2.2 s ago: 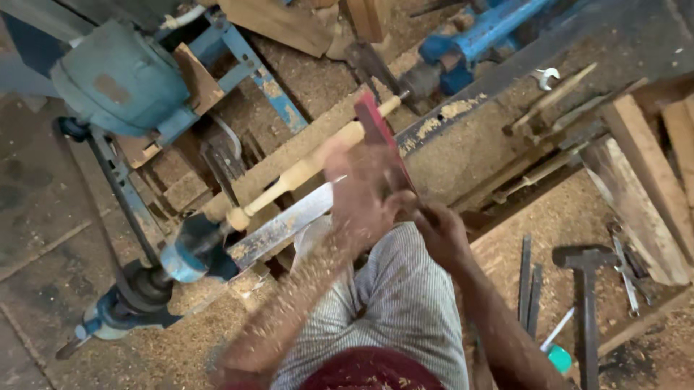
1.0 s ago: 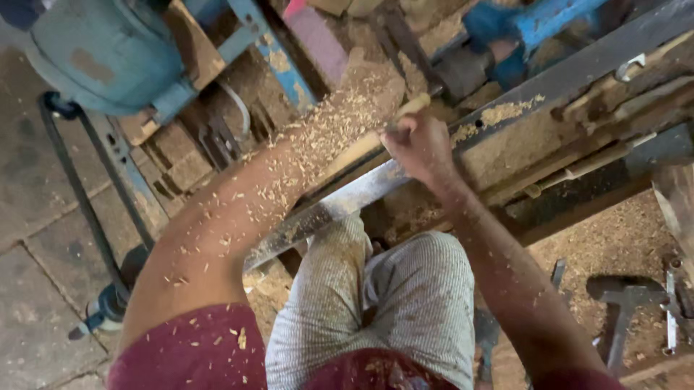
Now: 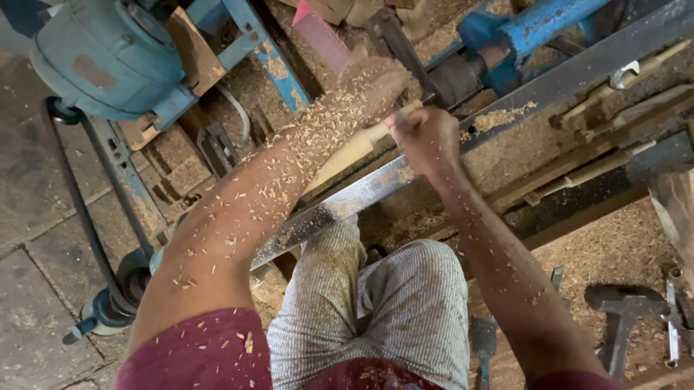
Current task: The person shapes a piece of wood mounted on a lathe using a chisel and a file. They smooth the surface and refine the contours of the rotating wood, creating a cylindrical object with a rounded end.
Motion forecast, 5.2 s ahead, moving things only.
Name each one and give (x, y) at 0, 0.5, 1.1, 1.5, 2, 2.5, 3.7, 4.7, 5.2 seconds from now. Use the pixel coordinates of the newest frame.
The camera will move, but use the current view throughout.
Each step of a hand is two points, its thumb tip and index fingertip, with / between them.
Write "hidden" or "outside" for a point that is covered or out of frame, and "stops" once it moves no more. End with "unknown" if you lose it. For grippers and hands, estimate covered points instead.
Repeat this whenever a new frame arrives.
red sandpaper strip: (338, 56) (363, 40) (362, 83) (403, 117) (331, 107) (383, 30) (413, 115) (305, 136) (345, 78)
left hand: (396, 84)/(387, 89) (423, 78)/(416, 74) (413, 103)/(405, 99) (406, 106)/(408, 110) (405, 134)/(400, 114) (421, 85)/(418, 77) (417, 106)/(419, 118) (384, 131)/(382, 129) (396, 97)/(393, 94)
right hand: (390, 121)/(400, 130) (407, 110)/(420, 126) (423, 134)/(427, 101) (409, 147)/(410, 113) (419, 125)/(416, 118) (428, 103)/(439, 108) (416, 135)/(422, 106) (394, 157)/(386, 134) (401, 138)/(408, 136)

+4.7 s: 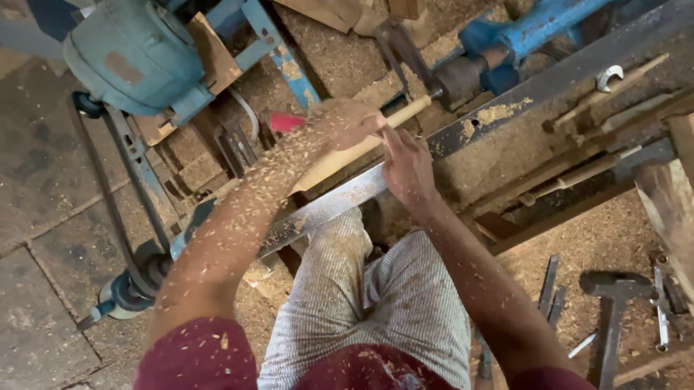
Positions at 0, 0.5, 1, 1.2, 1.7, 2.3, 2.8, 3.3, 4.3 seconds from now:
red sandpaper strip: (304, 125) (346, 69) (351, 72) (350, 70) (266, 113) (242, 130) (243, 133) (250, 123) (248, 137)
left hand: (382, 124)/(380, 122) (395, 91)/(392, 88) (411, 100)/(405, 100) (404, 98)/(398, 99) (266, 124)/(269, 131) (284, 160)/(275, 157) (281, 173)/(282, 169) (227, 157)/(231, 165) (298, 162)/(293, 164)
right hand: (390, 149)/(382, 126) (397, 130)/(404, 129) (391, 135)/(403, 135) (393, 130)/(405, 135) (320, 169)/(333, 177) (289, 198)/(295, 194) (291, 194)/(290, 187) (306, 181)/(304, 183) (291, 203)/(288, 193)

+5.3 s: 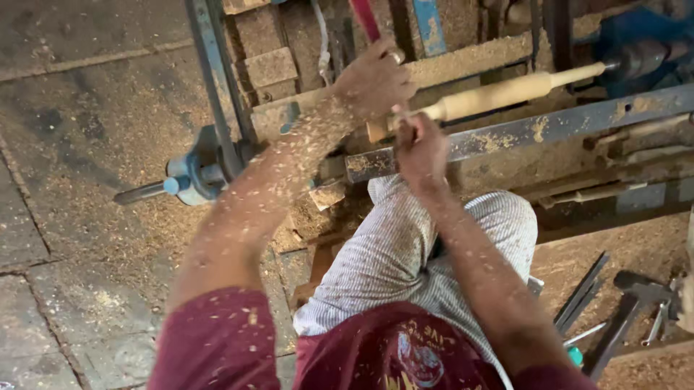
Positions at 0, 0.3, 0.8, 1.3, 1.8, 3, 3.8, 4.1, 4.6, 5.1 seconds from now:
red sandpaper strip: (373, 38) (367, 44) (367, 39) (379, 36) (352, 44) (349, 49) (368, 48) (365, 46) (374, 46) (353, 48)
left hand: (394, 98)/(403, 88) (389, 101)/(398, 99) (391, 96)/(395, 90) (406, 89)/(399, 92) (393, 91)/(394, 88) (368, 113)/(374, 107) (394, 100)/(392, 99) (395, 101)/(387, 101) (370, 64)/(347, 92) (365, 68)/(352, 94)
right hand: (407, 124)/(405, 125) (402, 138)/(400, 134) (400, 129)/(397, 126) (399, 124)/(397, 116) (381, 128)/(387, 136) (379, 136)/(385, 143) (381, 127)/(398, 138) (381, 125)/(396, 137) (390, 124)/(400, 137) (381, 126)/(389, 138)

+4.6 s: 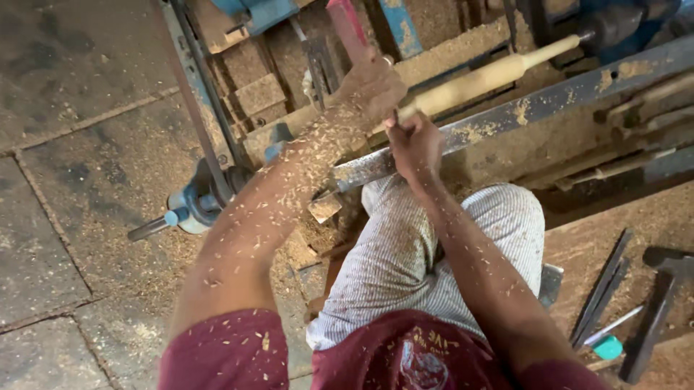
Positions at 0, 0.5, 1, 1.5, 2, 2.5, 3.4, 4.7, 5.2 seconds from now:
red sandpaper strip: (359, 52) (340, 57) (337, 63) (339, 64) (360, 51) (366, 47) (362, 53) (342, 59) (365, 46)
left hand: (355, 70)/(340, 100) (353, 74)/(345, 101) (353, 77)/(345, 99) (400, 93)/(392, 102) (402, 88)/(393, 95) (401, 89)/(394, 94) (393, 94)/(390, 98) (374, 104)/(367, 109) (396, 90)/(391, 90)
right hand: (388, 123)/(401, 134) (380, 127)/(390, 136) (384, 123)/(397, 134) (391, 123)/(402, 133) (398, 115)/(406, 126) (394, 117)/(401, 127) (397, 122)/(401, 132) (369, 121)/(377, 141) (387, 116)/(395, 134)

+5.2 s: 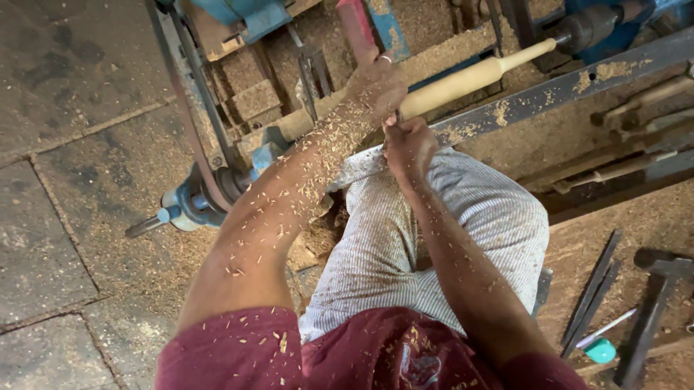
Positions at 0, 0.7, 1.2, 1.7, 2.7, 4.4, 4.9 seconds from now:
red sandpaper strip: (364, 49) (355, 52) (342, 56) (370, 42) (606, 247) (570, 314) (570, 314)
wide flat chisel: (541, 292) (541, 292) (541, 292) (541, 292) (541, 292) (539, 301) (543, 196)
left hand: (395, 92)/(390, 93) (388, 102)/(383, 94) (373, 102)/(371, 97) (394, 96)/(394, 85) (416, 114)/(392, 96) (420, 177)/(416, 153) (442, 192)/(431, 149)
right hand: (385, 118)/(393, 136) (380, 117)/(389, 137) (370, 121)/(379, 144) (390, 117)/(401, 131) (566, 252)/(592, 238) (506, 317)/(518, 308) (506, 239)/(512, 226)

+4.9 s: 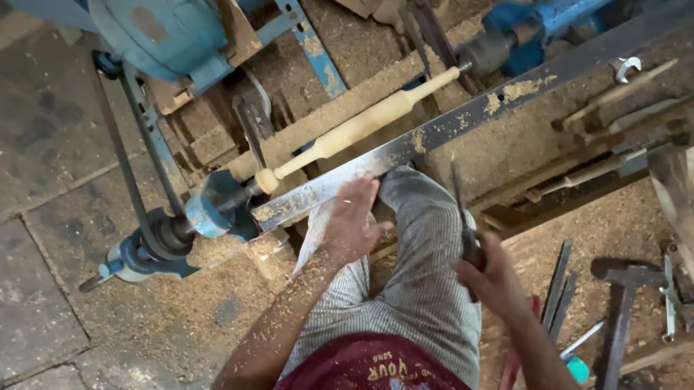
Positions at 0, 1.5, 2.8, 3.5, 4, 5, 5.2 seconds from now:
wide flat chisel: (466, 225) (439, 177) (421, 182) (405, 189) (397, 192) (431, 190) (448, 186)
left hand: (387, 224)/(370, 185) (395, 185)/(413, 157) (392, 189)/(400, 164) (376, 192)/(388, 170) (370, 197)/(379, 175) (344, 208)/(344, 183) (366, 215)/(355, 185)
right hand: (462, 265)/(469, 251) (461, 218)/(463, 195) (448, 226)/(449, 202) (434, 230)/(438, 204) (427, 235)/(430, 209) (447, 237)/(445, 212) (472, 225)/(471, 203)

